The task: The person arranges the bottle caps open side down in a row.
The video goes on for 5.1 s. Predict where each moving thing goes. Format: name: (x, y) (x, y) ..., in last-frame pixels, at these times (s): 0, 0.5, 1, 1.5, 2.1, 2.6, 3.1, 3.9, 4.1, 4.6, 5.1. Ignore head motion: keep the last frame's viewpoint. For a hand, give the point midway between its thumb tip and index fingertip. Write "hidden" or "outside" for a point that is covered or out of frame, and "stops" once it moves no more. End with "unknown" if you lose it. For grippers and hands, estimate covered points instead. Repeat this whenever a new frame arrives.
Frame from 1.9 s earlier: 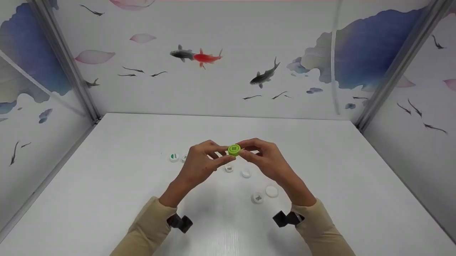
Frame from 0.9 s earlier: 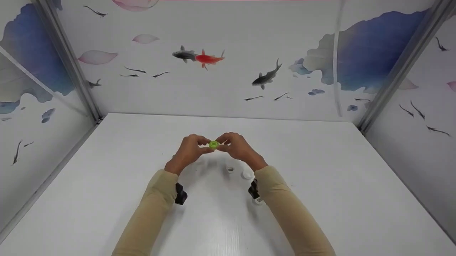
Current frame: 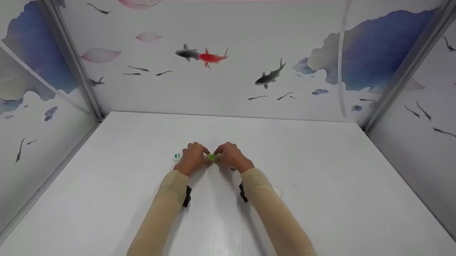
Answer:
white bottle cap with QR code: (232, 169) (232, 169) (233, 169) (232, 168) (232, 141) (239, 142) (241, 147) (247, 148) stops
left hand: (214, 158) (220, 158) (231, 170) (235, 171) (236, 145) (242, 145) (244, 150) (247, 151) stops
right hand: (220, 157) (235, 152) (239, 168) (240, 169) (237, 145) (246, 145) (249, 148) (254, 148) stops

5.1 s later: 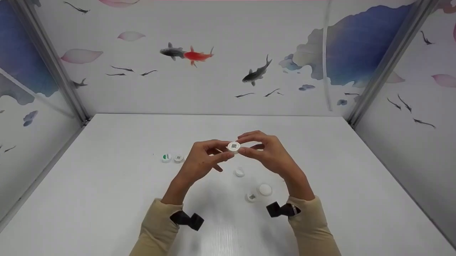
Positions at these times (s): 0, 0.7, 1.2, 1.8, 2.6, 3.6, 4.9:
white bottle cap with QR code: (234, 146) (220, 140) (215, 145) (212, 153) hidden (212, 156) hidden
white bottle cap with green logo: (239, 172) (239, 172) (239, 172) (239, 172) (239, 172) (240, 172) (238, 149)
left hand: (237, 151) (224, 144) (218, 148) (214, 155) (226, 158) (241, 172) (241, 154)
right hand: (241, 148) (225, 143) (220, 147) (219, 154) (240, 158) (247, 171) (246, 153)

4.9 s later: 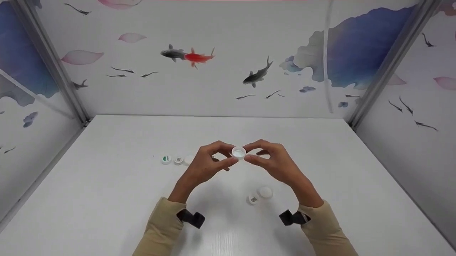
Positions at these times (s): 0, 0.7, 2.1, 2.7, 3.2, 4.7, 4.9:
white bottle cap with green logo: (239, 152) (240, 157) (244, 155) (234, 157) (225, 149) (224, 159) (224, 159)
left hand: (241, 157) (242, 160) (244, 161) (237, 160) (228, 153) (238, 173) (245, 186)
right hand: (246, 156) (247, 160) (251, 154) (240, 159) (231, 152) (253, 167) (260, 181)

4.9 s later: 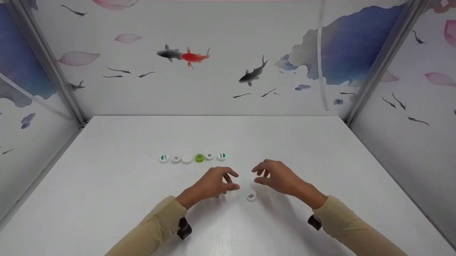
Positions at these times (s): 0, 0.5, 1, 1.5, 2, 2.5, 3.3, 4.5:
white bottle cap with QR code: (251, 196) (251, 196) (249, 188) (248, 148) (241, 145) (243, 149) (241, 148) (238, 145)
left hand: (242, 183) (250, 195) (251, 188) (250, 150) (245, 146) (246, 150) (242, 153) (241, 150)
right hand: (257, 177) (262, 198) (256, 189) (255, 154) (251, 148) (250, 150) (248, 149) (241, 148)

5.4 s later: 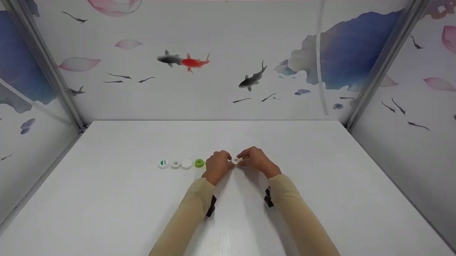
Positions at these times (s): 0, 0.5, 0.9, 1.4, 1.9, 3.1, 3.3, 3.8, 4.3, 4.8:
plain white bottle cap: (267, 193) (267, 193) (267, 193) (268, 194) (265, 191) (247, 176) (246, 177) (244, 181) stops
left hand: (235, 162) (236, 159) (252, 175) (266, 192) (265, 191) (246, 175) (244, 176) (246, 182) stops
right hand: (241, 161) (245, 160) (263, 171) (273, 191) (271, 190) (255, 176) (255, 176) (254, 179) stops

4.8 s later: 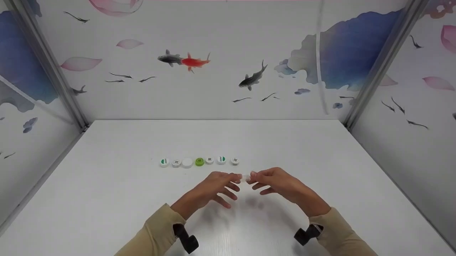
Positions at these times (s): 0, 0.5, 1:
plain white bottle cap: (244, 178) (245, 173) (248, 157)
left hand: (244, 179) (247, 175) (250, 159)
right hand: (252, 178) (251, 175) (254, 159)

